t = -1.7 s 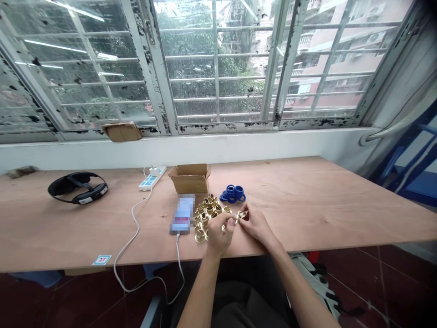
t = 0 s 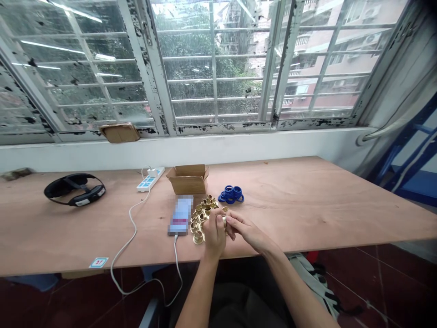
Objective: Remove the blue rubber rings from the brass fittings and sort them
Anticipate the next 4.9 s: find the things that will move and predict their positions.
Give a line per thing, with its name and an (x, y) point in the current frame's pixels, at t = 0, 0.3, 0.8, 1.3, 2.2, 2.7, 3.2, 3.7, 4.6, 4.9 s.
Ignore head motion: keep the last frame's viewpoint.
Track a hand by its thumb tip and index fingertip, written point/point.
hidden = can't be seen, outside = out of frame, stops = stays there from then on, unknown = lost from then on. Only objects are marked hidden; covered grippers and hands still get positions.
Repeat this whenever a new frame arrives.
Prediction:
brass flanged fitting: (223, 220) (219, 222) (214, 224) (221, 214) (245, 210) (257, 211) stops
left hand: (219, 216)/(225, 216) (211, 218)/(218, 218) (207, 221)/(214, 219) (223, 216)/(217, 211) (237, 218)/(241, 208) (234, 220)/(238, 213) (234, 218)/(236, 208) (223, 221)/(226, 220) (228, 226)/(228, 214) (234, 227)/(229, 213)
right hand: (227, 216)/(230, 228) (222, 221)/(227, 233) (241, 215)/(245, 226) (243, 227)/(241, 229) (240, 213)/(237, 210) (256, 206)/(255, 209) (255, 205)/(253, 204) (235, 220)/(235, 222) (231, 218)/(234, 227) (232, 216)/(234, 225)

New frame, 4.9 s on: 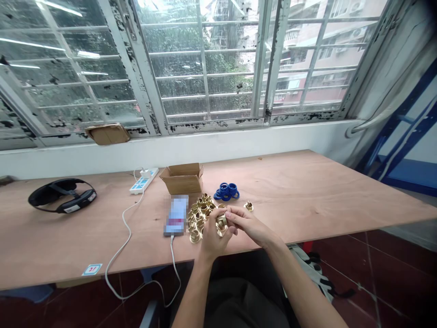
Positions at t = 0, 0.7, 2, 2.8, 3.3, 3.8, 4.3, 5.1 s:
brass flanged fitting: (222, 221) (228, 221) (228, 215) (259, 205) (258, 204) hidden hidden (258, 204)
brass flanged fitting: hidden hidden hidden hidden (219, 226) (212, 218) (228, 222) (232, 220)
left hand: (230, 224)/(224, 211) (236, 227)/(230, 215) (229, 217)/(231, 207) (226, 215)/(230, 213) (223, 227)/(228, 218) (213, 210)/(217, 207) (224, 208)/(231, 217) (223, 210)/(233, 212)
right hand: (226, 214)/(229, 223) (233, 221)/(237, 228) (225, 222)/(231, 213) (255, 206)/(255, 202) (256, 206)/(254, 198) (244, 201)/(244, 200) (232, 212)/(231, 213) (236, 219)/(233, 217)

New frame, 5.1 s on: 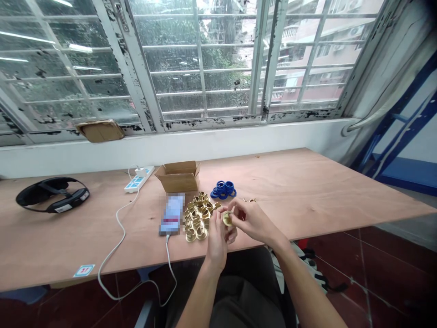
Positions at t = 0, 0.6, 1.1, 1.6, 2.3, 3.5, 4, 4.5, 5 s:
brass flanged fitting: (227, 219) (225, 214) (222, 215) (222, 216) (218, 218) (239, 207) (256, 210) (251, 206) hidden
left hand: (219, 209)/(229, 210) (219, 212)/(224, 209) (216, 212)/(222, 209) (217, 213)/(222, 210) (219, 218)/(218, 214) (230, 216)/(229, 205) (224, 216)/(226, 211) (224, 214)/(227, 210) (228, 215)/(222, 204)
right hand: (232, 217)/(229, 215) (227, 212)/(227, 215) (221, 207)/(225, 218) (222, 209)/(227, 218) (225, 208)/(232, 215) (234, 210)/(238, 211) (256, 212)/(256, 208) (253, 209)/(253, 205) (250, 209)/(250, 205)

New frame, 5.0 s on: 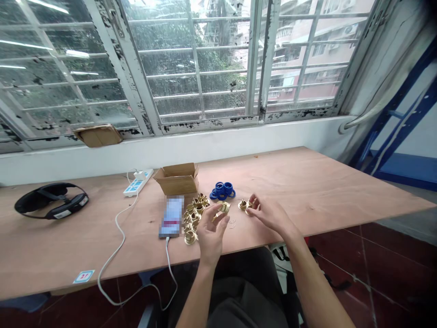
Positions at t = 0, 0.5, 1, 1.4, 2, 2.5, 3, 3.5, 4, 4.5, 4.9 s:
brass flanged fitting: (223, 209) (232, 216) (228, 221) (223, 222) (224, 222) (226, 221) (225, 219) (227, 219) (207, 212) (207, 212) (232, 215)
left hand: (227, 217)/(221, 206) (226, 215)/(229, 211) (223, 213)/(229, 216) (217, 213)/(223, 215) (218, 214)/(224, 216) (217, 214)/(224, 216) (219, 215)/(222, 214) (222, 214)/(226, 212) (214, 211)/(207, 204) (216, 213)/(208, 204) (229, 221)/(226, 211)
right hand: (249, 209)/(249, 206) (233, 215)/(237, 214) (230, 220)/(229, 219) (220, 214)/(229, 226) (221, 216)/(232, 226) (223, 214)/(233, 223) (222, 211)/(232, 221) (224, 209)/(230, 219) (224, 210)/(233, 216) (227, 209)/(229, 214) (224, 220)/(227, 218)

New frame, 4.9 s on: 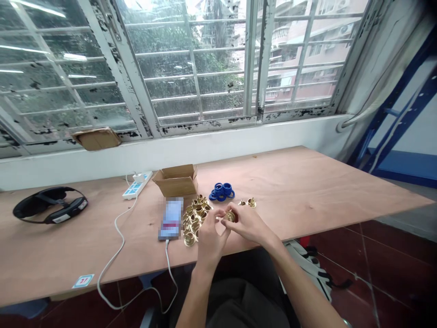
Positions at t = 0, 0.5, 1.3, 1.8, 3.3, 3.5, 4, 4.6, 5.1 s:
brass flanged fitting: (231, 216) (260, 205) (258, 208) stops
brass flanged fitting: (211, 235) (211, 235) (212, 235) (211, 223) (219, 230) (217, 227) stops
left hand: (228, 222)/(225, 212) (213, 237)/(215, 227) (212, 239)/(219, 228) (206, 210)/(211, 220) (219, 214)/(223, 226) (217, 214)/(221, 221) (212, 213)/(220, 218) (214, 213)/(217, 224) (215, 213)/(216, 222)
right hand: (223, 221)/(226, 219) (256, 204)/(257, 203) (256, 198)/(257, 201) (233, 226)/(233, 226) (225, 213)/(226, 217) (226, 230)/(225, 231) (223, 236)/(224, 236) (215, 218)/(220, 226) (214, 218)/(224, 226)

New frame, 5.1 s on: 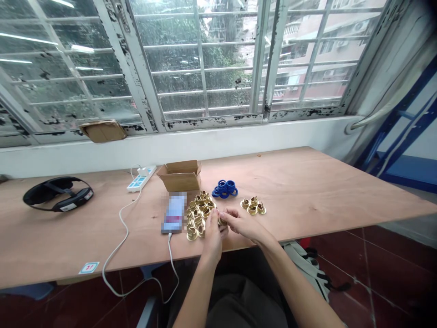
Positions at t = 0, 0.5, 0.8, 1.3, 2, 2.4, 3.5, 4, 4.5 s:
brass flanged fitting: (221, 221) (217, 218) (221, 214) (224, 214) (264, 199) stops
brass flanged fitting: hidden hidden hidden hidden (214, 210) (214, 209) (219, 211) (223, 224) (222, 218)
left hand: (218, 209)/(219, 218) (213, 208)/(217, 213) (220, 211)/(220, 208) (230, 215)/(219, 204) (222, 218)/(225, 213) (221, 218)/(226, 212) (220, 214)/(221, 207) (214, 213)/(226, 221) (217, 211)/(223, 214)
right hand: (217, 214)/(227, 223) (230, 203)/(236, 211) (231, 214)/(234, 218) (233, 204)/(234, 210) (260, 193)/(264, 194) (260, 196)/(263, 200) (262, 192)/(263, 199) (235, 219)/(234, 218) (235, 216)/(233, 217)

